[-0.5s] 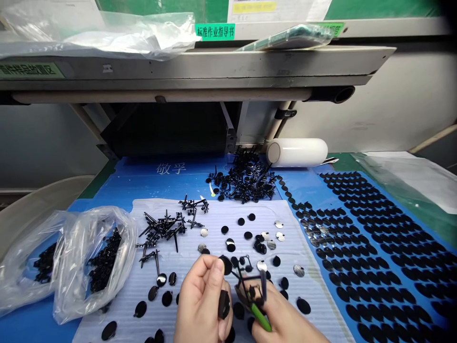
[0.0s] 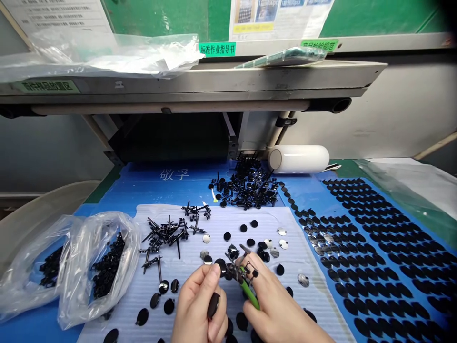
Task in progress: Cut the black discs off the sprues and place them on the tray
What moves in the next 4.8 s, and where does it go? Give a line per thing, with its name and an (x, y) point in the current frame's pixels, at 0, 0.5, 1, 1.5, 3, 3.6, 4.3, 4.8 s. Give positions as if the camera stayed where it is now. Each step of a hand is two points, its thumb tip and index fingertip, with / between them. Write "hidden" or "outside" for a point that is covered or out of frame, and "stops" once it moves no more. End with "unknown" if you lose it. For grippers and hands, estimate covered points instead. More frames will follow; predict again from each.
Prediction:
green-handled cutters: (246, 288) (237, 280) (221, 271) (182, 234) (326, 254) (285, 243) (322, 260) (312, 260)
black plastic sprue: (241, 263) (230, 254) (211, 248) (158, 232) hidden hidden hidden hidden
black plastic sprue: hidden hidden hidden hidden (225, 197) (220, 195) (276, 267) (271, 272)
black oval disc: (213, 305) (201, 302) (185, 297) (143, 274) hidden hidden hidden hidden
black round disc: (220, 267) (213, 267) (197, 262) (152, 256) hidden hidden hidden hidden
left hand: (219, 265)/(219, 291) (210, 266)/(204, 307) (191, 261)/(187, 304) (152, 256)/(149, 269) (237, 208)/(229, 209) (226, 205)/(222, 200) unknown
right hand: (255, 300)/(237, 277) (248, 291)/(232, 275) (235, 282)/(222, 272) (203, 243)/(194, 236) (342, 274)/(329, 265) (282, 257)/(281, 252) (288, 265)/(299, 264) (282, 267)/(291, 266)

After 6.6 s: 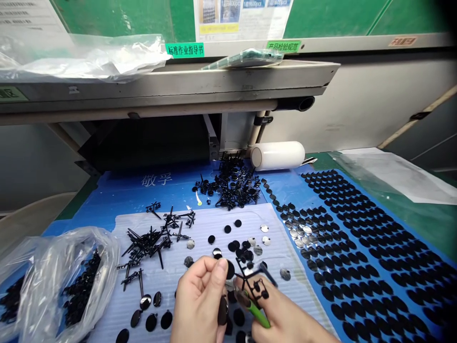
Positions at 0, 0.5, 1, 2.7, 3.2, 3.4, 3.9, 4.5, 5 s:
green-handled cutters: (253, 309) (242, 285) (231, 280) hidden (278, 224) (264, 220) (268, 241) (262, 287) (261, 318)
black plastic sprue: (253, 281) (232, 255) (220, 249) hidden hidden hidden hidden hidden hidden
black plastic sprue: (204, 187) (204, 187) (204, 187) (202, 185) (202, 185) (215, 209) (234, 250) (235, 270) (246, 287)
black oval disc: (223, 311) (202, 315) (189, 310) hidden hidden hidden hidden hidden hidden
black round disc: (228, 270) (213, 272) (203, 269) hidden hidden hidden hidden hidden hidden
black oval disc: hidden hidden hidden hidden hidden hidden (238, 272) (223, 288) (231, 305)
black round disc: hidden hidden hidden hidden hidden hidden (224, 251) (221, 255) (232, 267)
left hand: (225, 259)/(224, 286) (211, 261)/(211, 293) (198, 261)/(195, 299) (202, 177)/(199, 174) (206, 178)/(205, 174) (220, 195)/(225, 198) (209, 236)/(209, 230) (215, 243)/(218, 269) (228, 251)/(228, 281)
right hand: (262, 322)/(246, 312) (255, 302)/(234, 283) (243, 299)/(213, 276) unknown

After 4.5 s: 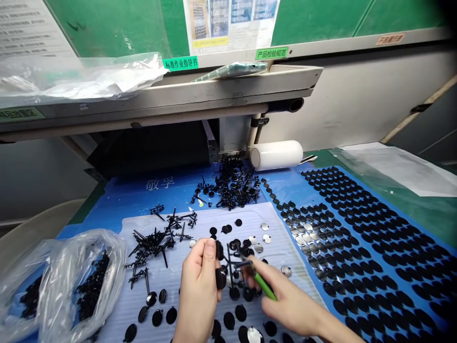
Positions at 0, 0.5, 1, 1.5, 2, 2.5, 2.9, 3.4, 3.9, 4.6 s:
green-handled cutters: (260, 281) (258, 308) (256, 305) (248, 278) (240, 276) (202, 261) (169, 250) (269, 245) (297, 261) (271, 285)
black plastic sprue: (233, 265) (241, 280) (244, 285) (233, 247) (224, 245) (178, 237) (157, 237) hidden hidden hidden
black oval disc: (220, 279) (227, 294) (227, 297) (209, 302) (201, 305) (163, 293) (135, 288) (183, 276) (229, 265) (238, 304)
black round disc: (218, 250) (228, 260) (229, 265) (217, 258) (213, 261) (173, 258) (142, 259) (188, 246) (235, 244) (242, 264)
left hand: (212, 238)/(216, 263) (224, 245)/(224, 273) (225, 249)/(223, 273) (216, 255)/(220, 275) (209, 256)/(217, 278) (169, 256)/(176, 266) (144, 258)/(149, 266) (186, 245)/(193, 257) (235, 240)/(232, 256) (241, 260)/(239, 277)
right hand: (270, 301)/(244, 276) (267, 326)/(226, 300) (264, 316)/(245, 315) (257, 294)/(235, 275) (253, 295)/(220, 263) (214, 270)/(199, 268) (185, 258)/(179, 257) (284, 260)/(276, 254) (314, 283)/(300, 275) (296, 309)/(280, 296)

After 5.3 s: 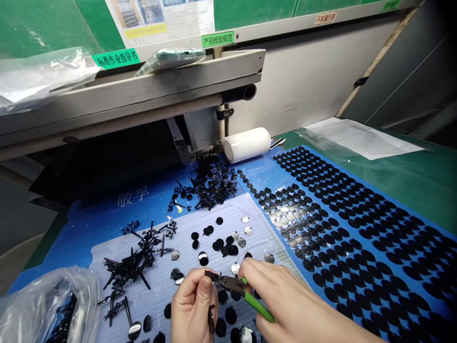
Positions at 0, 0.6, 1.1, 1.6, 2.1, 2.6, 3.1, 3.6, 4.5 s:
green-handled cutters: (247, 296) (256, 273) (259, 262) (262, 260) (266, 258) (247, 271) (237, 282) (241, 294) (233, 326)
black plastic sprue: (181, 193) (181, 193) (181, 193) (173, 194) (169, 191) (221, 262) (216, 273) (208, 283) (225, 299)
black oval disc: (211, 321) (186, 291) hidden hidden hidden hidden hidden hidden hidden
black round disc: (211, 275) (184, 264) hidden hidden hidden hidden hidden hidden hidden
black oval disc: hidden hidden hidden hidden hidden (214, 290) (204, 302) (183, 310) (193, 335)
black round disc: hidden hidden hidden hidden hidden (199, 265) (192, 271) (181, 272) (194, 288)
left hand: (208, 274)/(215, 279) (188, 266)/(188, 283) (194, 249)/(190, 259) (172, 193)/(168, 190) (172, 193)/(171, 189) (191, 274)/(191, 248) (184, 272)/(196, 286) (171, 267)/(184, 283) (188, 275)/(192, 306)
right hand: (269, 309)/(253, 303) (269, 290)/(252, 280) (268, 279)/(260, 273) unknown

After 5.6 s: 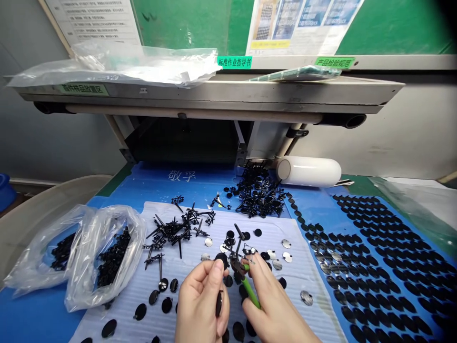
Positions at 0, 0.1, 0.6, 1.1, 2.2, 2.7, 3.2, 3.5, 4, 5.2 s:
green-handled cutters: (246, 283) (244, 284) (240, 283) (197, 258) (327, 246) (311, 250) (296, 232) (298, 245) (294, 252) (277, 270)
black plastic sprue: (239, 247) (239, 250) (232, 251) (188, 234) hidden hidden hidden hidden hidden hidden
black plastic sprue: hidden hidden hidden hidden hidden (250, 189) (256, 219) (256, 231) (248, 234) (231, 255)
black oval disc: (218, 304) (218, 307) (207, 307) (161, 285) hidden hidden hidden hidden hidden hidden
black round disc: (221, 261) (222, 264) (214, 264) (171, 253) hidden hidden hidden hidden hidden hidden
black oval disc: hidden hidden hidden hidden hidden hidden hidden hidden (238, 261) (221, 272)
black round disc: hidden hidden hidden hidden hidden hidden (244, 206) (241, 224) (232, 238) (215, 246)
left hand: (222, 258)/(229, 280) (222, 261)/(230, 283) (215, 262)/(222, 282) (166, 253)/(172, 261) (278, 226)/(271, 223) (247, 186)/(245, 185) (247, 217)/(244, 219) (242, 234)/(242, 240) (235, 239)/(229, 231) (214, 238)/(218, 252)
right hand: (254, 299)/(239, 277) (253, 299)/(235, 275) (250, 301)/(229, 271) (208, 268)/(199, 263) (337, 262)/(336, 259) (315, 268)/(314, 264) (272, 236)/(279, 230) (271, 237)/(280, 240) (265, 242)/(274, 248) (255, 260)/(261, 260)

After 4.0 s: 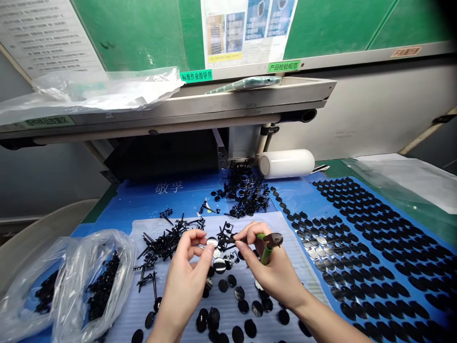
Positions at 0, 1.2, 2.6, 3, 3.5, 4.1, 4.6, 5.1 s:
green-handled cutters: (268, 247) (253, 267) (235, 300) (217, 280) (211, 278) (165, 255) (282, 220) (271, 219)
black plastic sprue: (226, 237) (214, 261) (225, 280) (196, 252) (195, 245) (142, 250) hidden hidden
black oval disc: (219, 266) (206, 280) (200, 303) (170, 308) (163, 310) hidden hidden hidden
black round disc: (212, 244) (198, 255) (203, 267) (182, 266) (177, 270) hidden hidden hidden
left hand: (214, 244)/(209, 238) (196, 247)/(202, 261) (200, 256)/(200, 278) (179, 260)/(175, 288) (174, 265)/(170, 295) (132, 270)/(124, 293) (221, 256)/(216, 265) (260, 245)/(255, 255)
right hand: (243, 242)/(250, 246) (235, 261)/(237, 261) (247, 309)/(233, 308) (230, 291)/(212, 277) (221, 290)/(205, 281) (178, 263)/(173, 262) (283, 221)/(284, 216) (272, 220)/(273, 212)

